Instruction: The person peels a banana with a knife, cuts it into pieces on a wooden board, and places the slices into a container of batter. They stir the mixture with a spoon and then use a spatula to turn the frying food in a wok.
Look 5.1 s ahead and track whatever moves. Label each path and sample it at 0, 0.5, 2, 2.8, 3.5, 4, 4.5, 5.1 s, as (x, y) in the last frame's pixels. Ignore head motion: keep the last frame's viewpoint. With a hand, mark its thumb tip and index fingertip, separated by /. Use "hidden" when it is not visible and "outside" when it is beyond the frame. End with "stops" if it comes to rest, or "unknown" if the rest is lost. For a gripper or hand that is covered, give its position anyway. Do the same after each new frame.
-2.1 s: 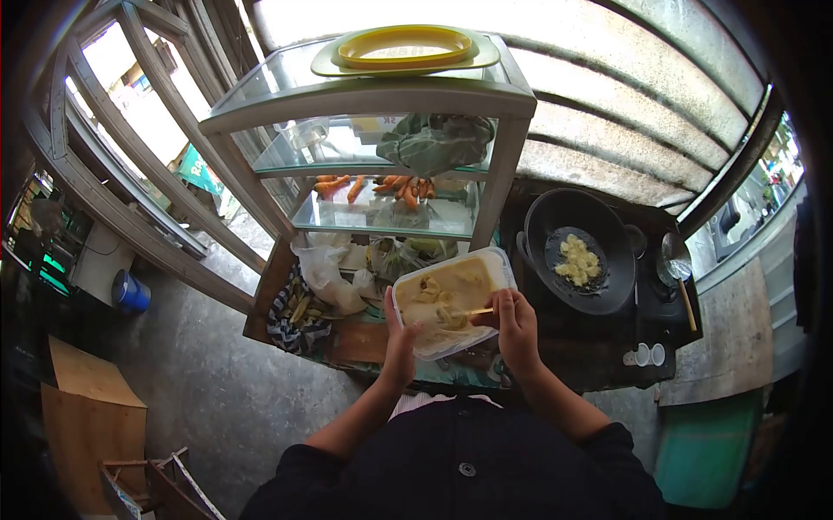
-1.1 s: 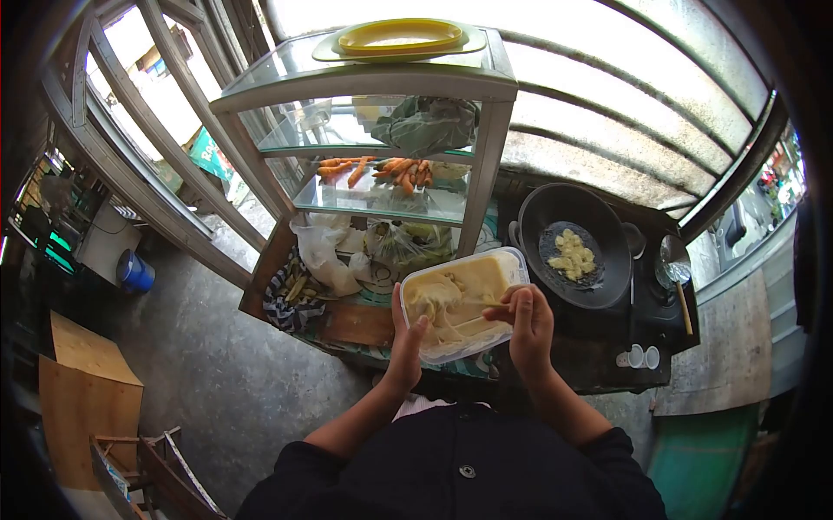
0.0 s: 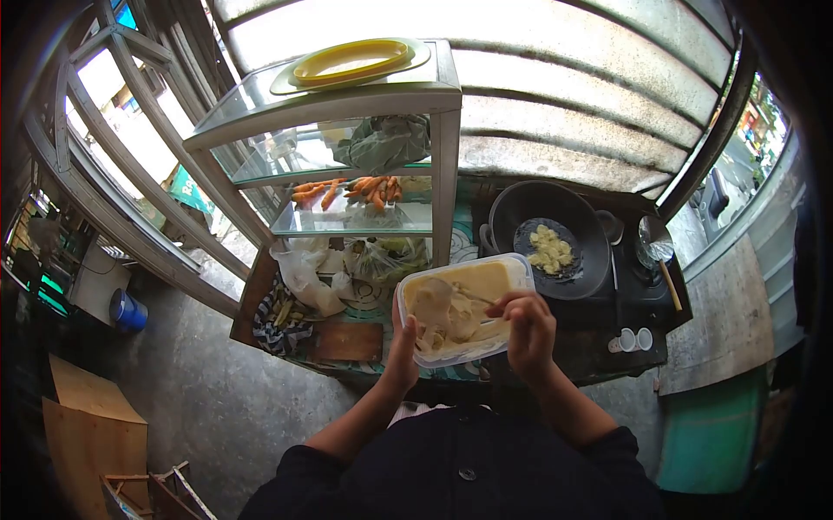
plastic container of batter: (465, 308) (457, 307) (343, 333) (351, 330) stops
small metal spoon: (476, 299) (458, 339) hidden hidden hidden hidden hidden hidden
metal spatula with black handle: (613, 266) (613, 266) (613, 266) (626, 256) (619, 249) (591, 271) (607, 271) (615, 255)
left hand: (404, 317)/(411, 297) (393, 315)/(409, 300) (317, 350)/(319, 351) (409, 349)/(399, 346) (416, 339)/(408, 334) (399, 372)/(391, 369) (418, 354)/(410, 350) (419, 354)/(412, 349)
right hand: (523, 301)/(514, 313) (479, 352)/(487, 351) (637, 291)/(635, 289) (623, 292)/(628, 272) (647, 286)/(639, 267) (620, 307)/(613, 282) (641, 317)/(633, 292) (639, 297)/(638, 271)

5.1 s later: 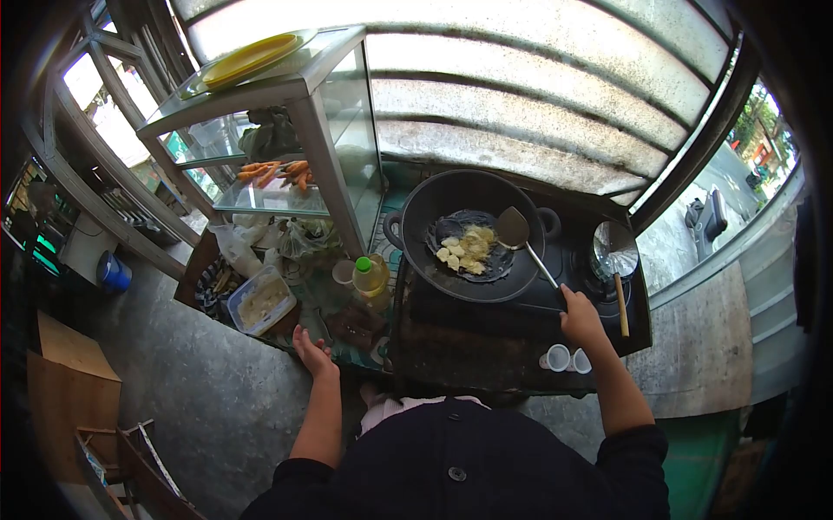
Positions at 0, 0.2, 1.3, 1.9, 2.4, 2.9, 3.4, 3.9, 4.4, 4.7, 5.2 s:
metal spatula with black handle: (536, 259) (505, 283) (495, 282) (530, 243) (510, 271) (501, 266) (541, 250) (507, 248) (513, 260) (532, 254) (531, 257)
clump of battered banana fritters: (467, 250) (467, 249) (459, 249) (482, 241) (459, 251) (464, 236) (463, 246) (459, 247) (468, 244) stops
right hand: (564, 312)/(566, 281) (530, 323)/(529, 297) (526, 323)/(522, 298) (547, 308)/(549, 275) (534, 314)/(534, 291) (526, 320)/(529, 289) (555, 309)/(558, 279) (539, 310)/(538, 283) (542, 313)/(542, 287) (550, 305)/(552, 275) (550, 307)/(552, 279)

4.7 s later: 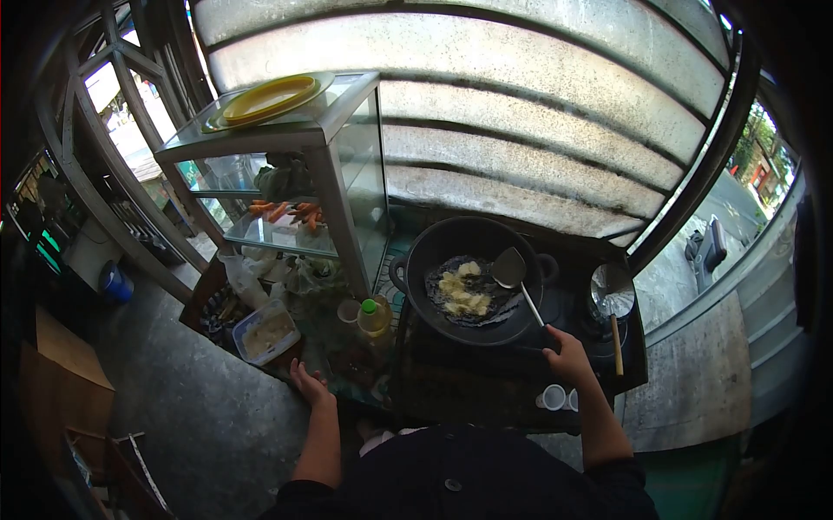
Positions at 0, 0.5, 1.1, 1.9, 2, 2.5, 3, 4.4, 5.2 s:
metal spatula with black handle: (530, 300) (529, 303) (517, 294) (507, 286) (503, 287) (497, 285) (501, 292) (490, 292) (510, 286)
right hand: (546, 348)/(548, 320) (546, 350)/(548, 323) (539, 352)/(543, 327) (534, 347)/(533, 319) (532, 346)/(528, 320) (532, 345)/(521, 324) (527, 349)/(523, 321) (512, 358)/(505, 329) (537, 341)/(533, 314)

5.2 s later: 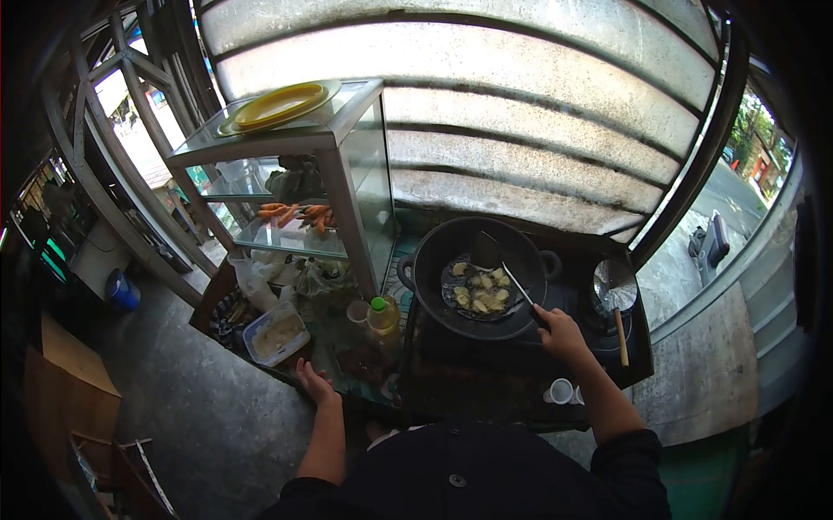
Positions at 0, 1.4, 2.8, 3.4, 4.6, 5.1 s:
metal spatula with black handle: (514, 279) (541, 286) (506, 324) (508, 323) (516, 289) (510, 310)
right hand: (542, 332)/(537, 306) (570, 339)/(569, 314) (549, 380)/(546, 351) (550, 366)/(542, 352) (552, 345)/(547, 320) (540, 343)/(539, 325)

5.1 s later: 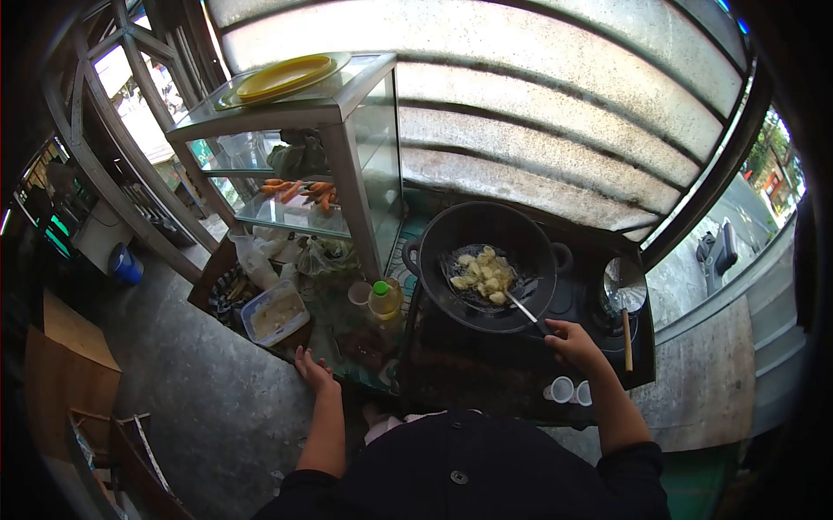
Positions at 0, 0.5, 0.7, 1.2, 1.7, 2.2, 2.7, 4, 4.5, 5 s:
metal spatula with black handle: (518, 304) (512, 291) (515, 294) (534, 299) (519, 316) (515, 298) (509, 291) (513, 294) (515, 293) (508, 294)
right hand: (546, 341)/(547, 322) (546, 345)/(546, 320) (550, 347)/(550, 321) (574, 357)/(569, 329) (569, 371)/(561, 343) (557, 357)/(548, 337) (545, 355)/(540, 324) (548, 355)/(542, 326) (555, 356)/(548, 325) (564, 343)/(545, 322)

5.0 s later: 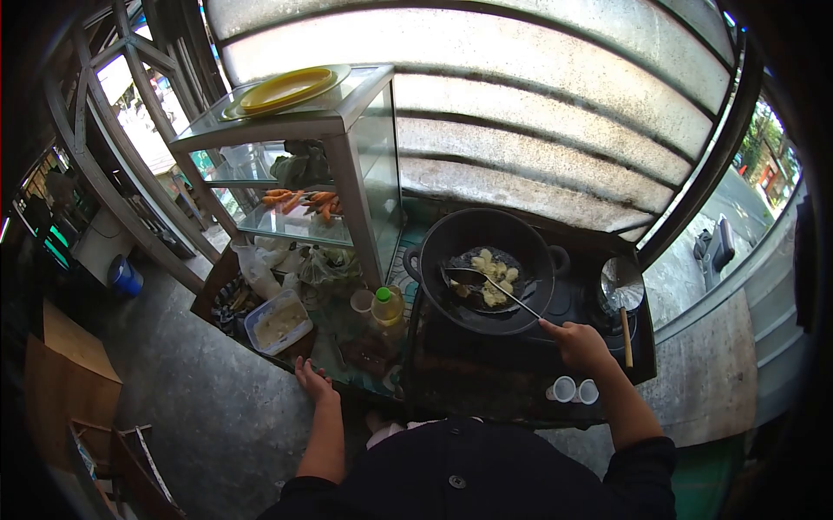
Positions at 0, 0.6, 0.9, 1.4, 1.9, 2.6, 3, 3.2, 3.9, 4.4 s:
metal spatula with black handle: (508, 295) (515, 290) (510, 307) (506, 288) (526, 296) (528, 295) (493, 303) (510, 297) (504, 351) (478, 317)
clump of battered banana fritters: (491, 277) (492, 287) (490, 279) (490, 282) (484, 280) (480, 277) (457, 279) (457, 277) (443, 278) (457, 268)
left hand: (306, 362)/(301, 357) (312, 355)/(307, 349) (309, 355)/(305, 350) (305, 362)/(301, 357) (308, 354)/(301, 355) (271, 342)/(278, 356) (259, 336)/(278, 344) (265, 337)/(278, 344) (250, 330)/(261, 327) (250, 319)/(266, 314)
right hand: (564, 341)/(545, 321) (553, 335)/(538, 310) (547, 338)/(539, 321) (551, 341)/(539, 314) (546, 339)/(550, 317) (536, 348)/(546, 321) (499, 354)/(511, 335) (503, 358)/(520, 334) (525, 439)/(521, 412) (489, 393)/(487, 367)

